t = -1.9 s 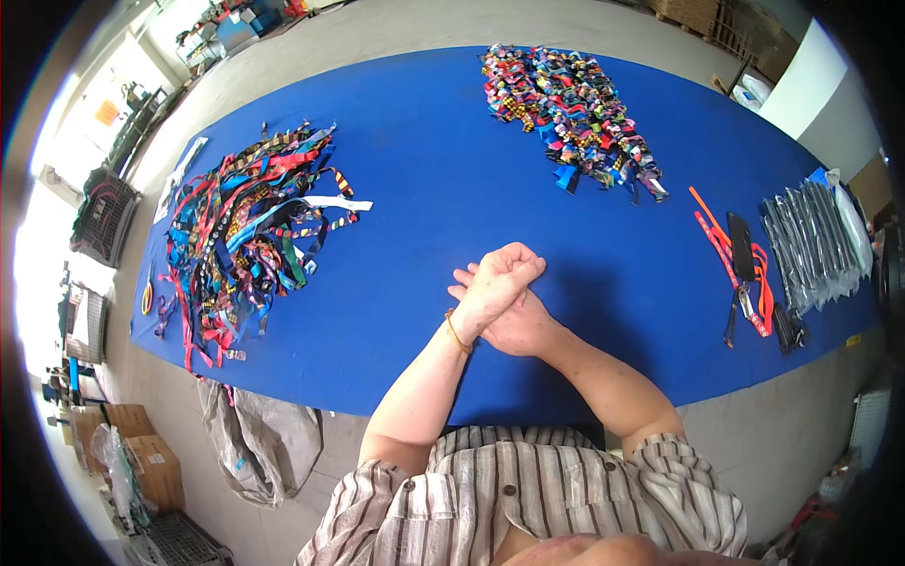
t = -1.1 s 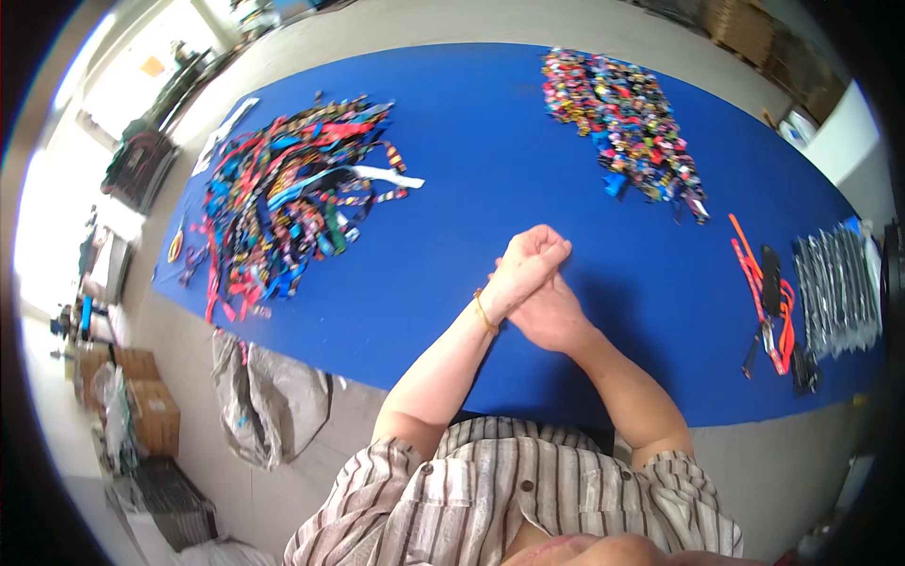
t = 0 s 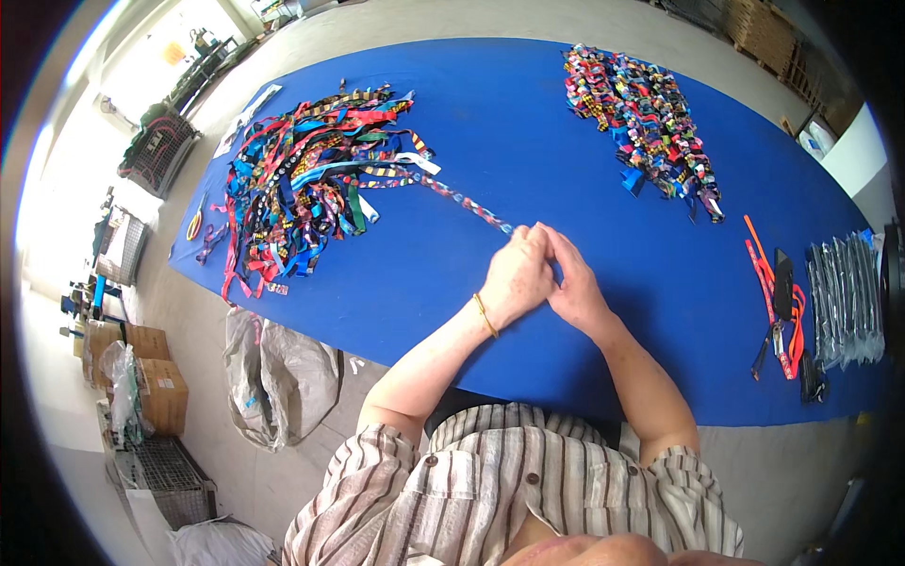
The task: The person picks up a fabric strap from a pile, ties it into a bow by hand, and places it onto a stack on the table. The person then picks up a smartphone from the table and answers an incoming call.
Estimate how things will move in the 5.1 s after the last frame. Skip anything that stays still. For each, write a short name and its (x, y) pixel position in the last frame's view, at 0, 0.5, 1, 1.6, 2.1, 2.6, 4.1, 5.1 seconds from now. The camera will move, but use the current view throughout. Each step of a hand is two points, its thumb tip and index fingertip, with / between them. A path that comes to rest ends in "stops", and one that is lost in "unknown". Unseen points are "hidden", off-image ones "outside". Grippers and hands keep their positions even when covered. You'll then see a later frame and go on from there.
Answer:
navy floral patterned fabric strap: (464, 202) (578, 234) (585, 230) (574, 225) (569, 225) (569, 237) stops
left hand: (539, 260)/(542, 253) (504, 203)/(501, 204) (499, 218)/(495, 215) (466, 207)/(465, 210) (448, 204)/(448, 207) (438, 209)/(434, 205) (442, 216)/(436, 214) (481, 221)/(474, 218)
right hand: (542, 271)/(544, 227) (603, 237)/(602, 235) (666, 232)/(670, 235) (670, 243)/(674, 241) (673, 238)/(674, 234) (678, 245)/(679, 244) (691, 257)/(692, 256) (653, 245)/(661, 239)

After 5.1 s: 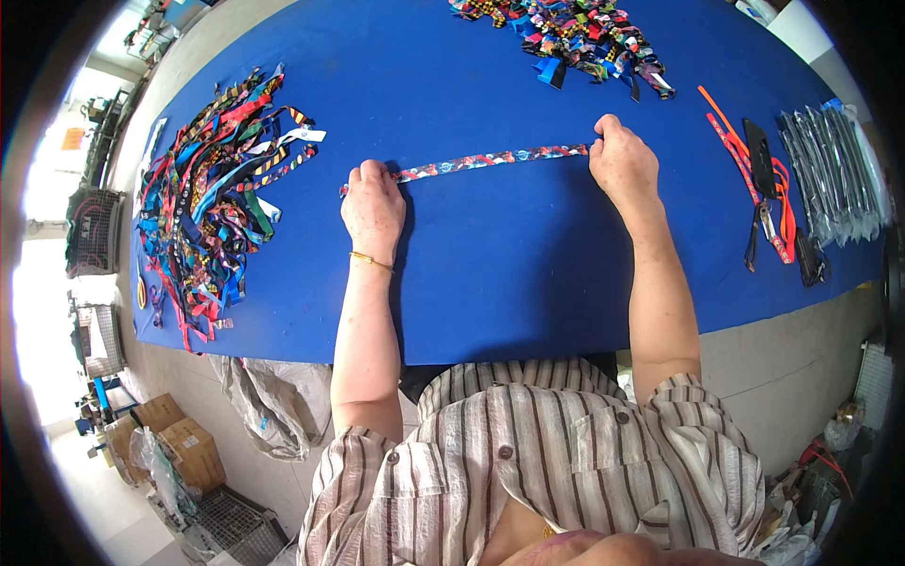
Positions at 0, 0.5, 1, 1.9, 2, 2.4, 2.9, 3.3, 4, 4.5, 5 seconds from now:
navy floral patterned fabric strap: (492, 158) (491, 159) (485, 161) (528, 165) (526, 162) (528, 155) (521, 173) (522, 177) (462, 145) (470, 137) (475, 145)
left hand: (387, 172)/(379, 172) (418, 166)/(397, 166) (436, 166)/(433, 165) (510, 154)/(510, 147) (506, 146)/(505, 143) (505, 146)/(510, 147) (497, 152)/(504, 158) (506, 159)/(511, 162) (416, 125)/(428, 129) (431, 123)/(441, 124) (459, 128)/(464, 135)
right hand: (595, 139)/(603, 129) (563, 142)/(594, 132) (526, 153)/(532, 150) (525, 143)/(512, 147) (532, 140)/(515, 144) (536, 134)/(521, 139) (516, 149)/(511, 152) (515, 151)/(516, 154) (443, 278)/(429, 247) (435, 283)/(408, 271) (415, 298)/(392, 264)

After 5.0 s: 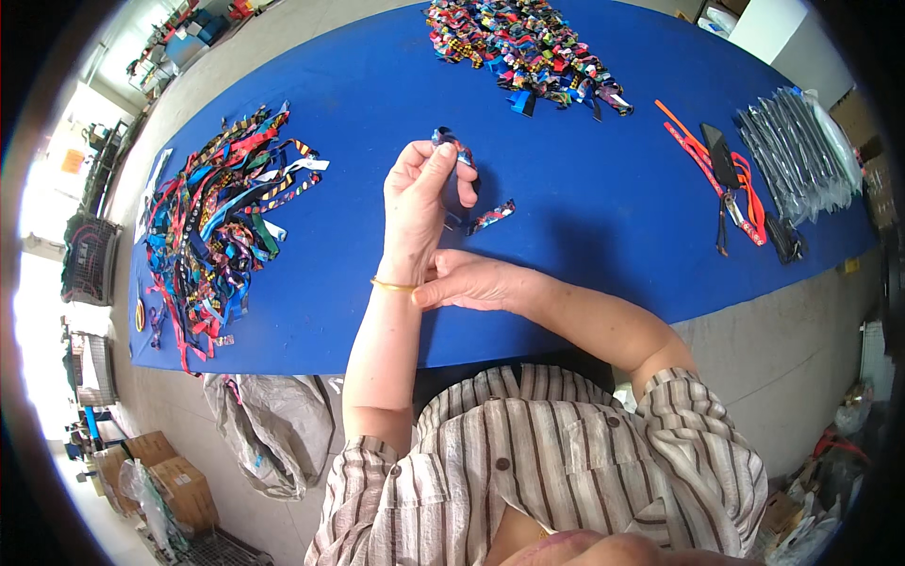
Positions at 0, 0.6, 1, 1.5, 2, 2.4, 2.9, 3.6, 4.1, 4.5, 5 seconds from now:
navy floral patterned fabric strap: (461, 158) (473, 167) (454, 167) (450, 167) (465, 178) (460, 181) (454, 185) (474, 188) (473, 188) (473, 187) (474, 173)
left hand: (448, 145)/(452, 151) (457, 151)/(464, 155) (433, 150)/(439, 152) (423, 157)/(427, 160) (438, 168)/(445, 172) (422, 166)/(430, 167) (423, 168)/(432, 173) (458, 181)/(464, 179) (463, 182)/(477, 180) (462, 179)/(474, 179) (440, 166)/(452, 163)
right hand: (414, 295)/(392, 274) (498, 174)/(502, 163) (458, 195)/(448, 175) (465, 232)/(459, 213) (503, 167)/(483, 172) (492, 185)/(487, 171) (499, 173)/(497, 167) (487, 169)/(485, 183) (487, 186)/(479, 190) (482, 187)/(476, 195) (507, 156)/(486, 163)

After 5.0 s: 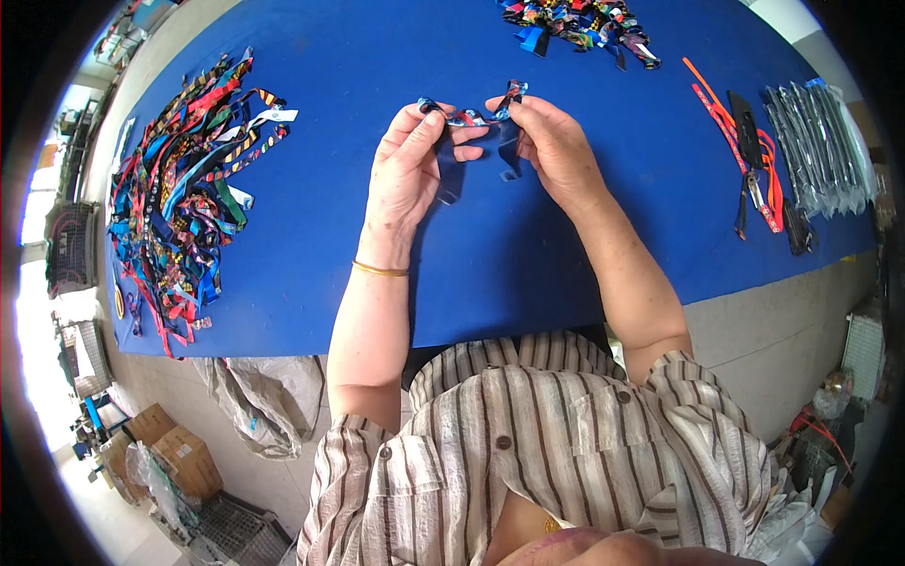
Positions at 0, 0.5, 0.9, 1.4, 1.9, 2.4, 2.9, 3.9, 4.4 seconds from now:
navy floral patterned fabric strap: (475, 122) (468, 135) (469, 142) (476, 131) (475, 135) (469, 144) (468, 151) (482, 164) (486, 170)
left hand: (432, 113)/(448, 110) (430, 116)/(446, 115) (442, 119)/(458, 120) (433, 113)/(442, 112) (430, 114)/(446, 112) (442, 121)/(455, 109) (444, 128)/(435, 127) (468, 157)/(488, 146) (493, 163)/(490, 158)
right hand: (517, 103)/(490, 109) (503, 114)/(479, 120) (489, 124)/(465, 127) (512, 105)/(501, 102) (501, 118)/(498, 109) (493, 124)/(498, 108) (489, 135)/(495, 107) (494, 166)/(492, 99) (496, 169)/(489, 103)

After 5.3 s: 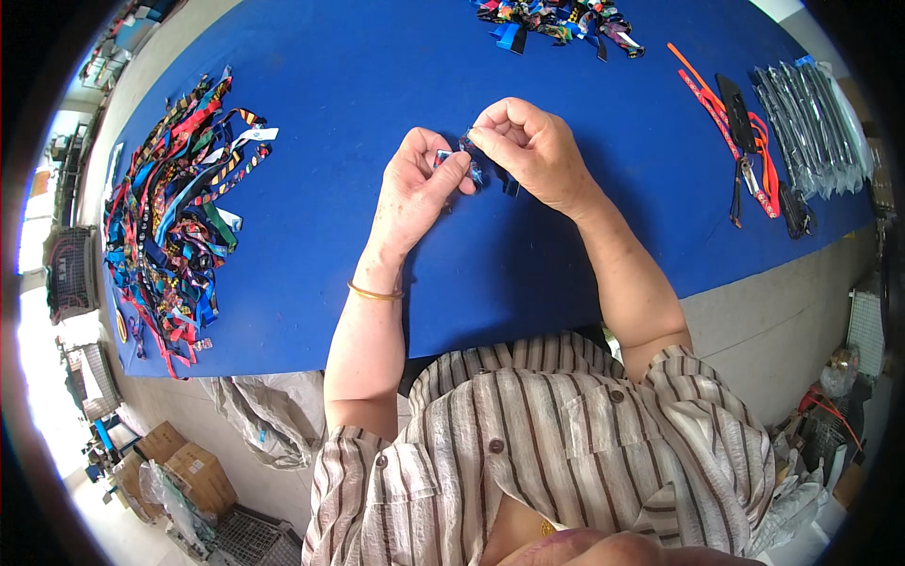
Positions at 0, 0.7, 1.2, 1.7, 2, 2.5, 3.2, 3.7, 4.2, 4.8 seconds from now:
navy floral patterned fabric strap: (468, 166) (434, 169) (438, 169) (439, 173) (444, 171) (442, 172) (480, 166) (493, 163) (487, 153) (477, 139)
left hand: (464, 156)/(453, 155) (432, 151)/(423, 159) (439, 154)/(431, 155) (435, 152)/(431, 158) (426, 149)/(423, 156) (443, 163)/(425, 166) (474, 164)/(459, 160) (476, 164)/(469, 165) (476, 167)/(471, 155) (476, 161)/(470, 147)
right hand: (478, 139)/(481, 139) (454, 166)/(453, 151) (459, 167)/(457, 150) (460, 159)/(457, 151) (463, 160)/(460, 155) (468, 157)/(460, 156) (487, 159)/(487, 148) (488, 131)/(486, 155) (491, 132)/(493, 148) (502, 113)/(509, 115)

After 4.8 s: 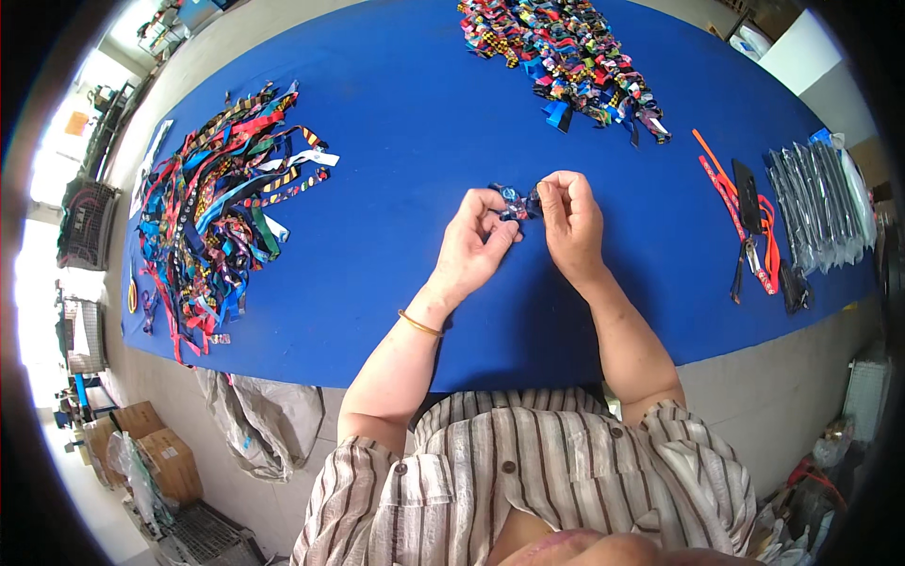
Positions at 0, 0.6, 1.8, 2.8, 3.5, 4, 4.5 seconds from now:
navy floral patterned fabric strap: (516, 204) (507, 205) (487, 201) (501, 214) (498, 220) (496, 218) (503, 212)
left hand: (512, 224)/(509, 210) (490, 203)/(491, 185) (465, 192)/(463, 196) (483, 196)/(480, 194) (488, 208)/(476, 199) (491, 208)/(477, 200) (477, 197)/(479, 199)
right hand: (541, 184)/(546, 187) (527, 189)/(532, 192) (511, 213)/(518, 213) (513, 202)/(512, 203) (514, 204)/(508, 201) (523, 197)/(525, 189) (517, 198)/(515, 198)

